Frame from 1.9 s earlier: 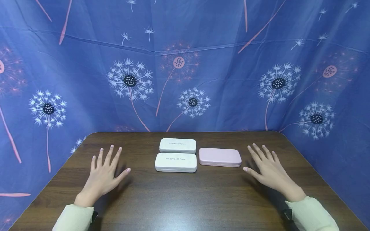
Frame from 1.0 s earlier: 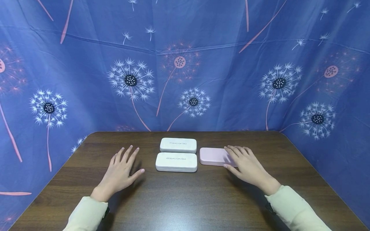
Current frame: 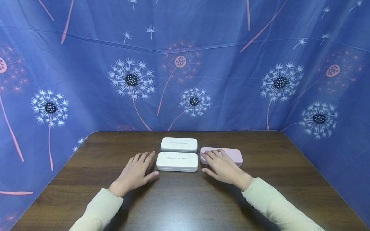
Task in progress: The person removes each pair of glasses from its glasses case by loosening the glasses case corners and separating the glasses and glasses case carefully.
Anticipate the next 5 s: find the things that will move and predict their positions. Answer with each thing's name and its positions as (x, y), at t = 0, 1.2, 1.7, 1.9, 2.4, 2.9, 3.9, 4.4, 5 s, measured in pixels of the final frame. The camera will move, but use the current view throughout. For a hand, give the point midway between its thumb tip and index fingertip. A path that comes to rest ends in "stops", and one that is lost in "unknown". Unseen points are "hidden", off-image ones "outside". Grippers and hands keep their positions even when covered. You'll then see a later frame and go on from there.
white glasses case: (177, 162) (177, 161) (177, 161) (177, 161) (178, 161) (178, 162) (183, 173) (183, 177) (183, 177)
left hand: (158, 164) (167, 162) (167, 162) (167, 162) (167, 161) (168, 163) (171, 175) stops
right hand: (205, 163) (193, 162) (192, 163) (193, 163) (193, 162) (194, 164) (199, 176) (200, 178) (200, 179)

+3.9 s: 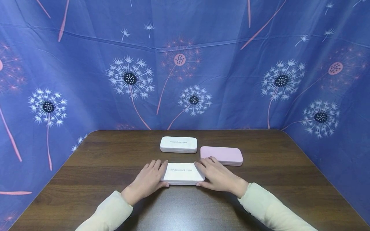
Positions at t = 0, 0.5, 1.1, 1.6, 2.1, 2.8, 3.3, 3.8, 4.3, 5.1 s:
right hand: (199, 175) (199, 178) (200, 179) (200, 179) (200, 179) (201, 177) (200, 175) (200, 173) (200, 170) (199, 162)

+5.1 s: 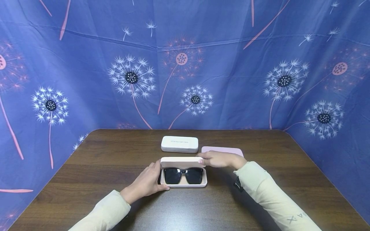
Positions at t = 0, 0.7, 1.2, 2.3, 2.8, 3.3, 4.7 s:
right hand: (200, 162) (200, 157) (198, 160) (188, 178) stops

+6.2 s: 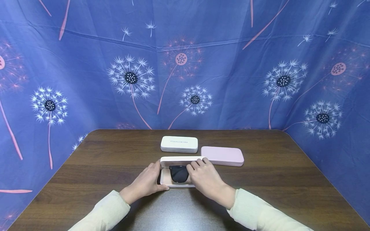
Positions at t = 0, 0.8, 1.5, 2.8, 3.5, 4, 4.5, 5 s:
black sunglasses: (190, 174) (208, 174) (225, 174) (227, 176) stops
right hand: (195, 173) (214, 174) (231, 174) (233, 175) (231, 172) (219, 167) (207, 161) (200, 158)

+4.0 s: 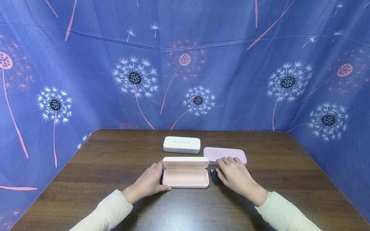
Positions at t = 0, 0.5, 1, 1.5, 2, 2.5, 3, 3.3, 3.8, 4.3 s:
right hand: (222, 168) (210, 162) (203, 158) (201, 158) (200, 160) (198, 161) (199, 165) (198, 168) (199, 173) (200, 176)

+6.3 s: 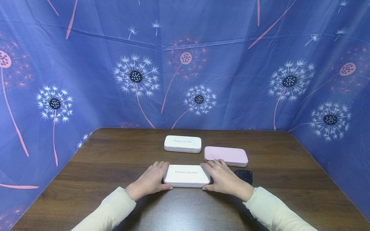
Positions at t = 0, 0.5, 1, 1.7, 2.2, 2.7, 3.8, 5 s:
white glasses case: (186, 176) (186, 176) (183, 174) (168, 171) (155, 169) (141, 167) (131, 168) (133, 168)
left hand: (174, 178) (174, 178) (170, 176) (156, 172) (142, 170) (129, 170) (118, 172) (146, 158)
right hand: (205, 178) (205, 178) (201, 176) (186, 173) (173, 170) (159, 169) (148, 169) (177, 153)

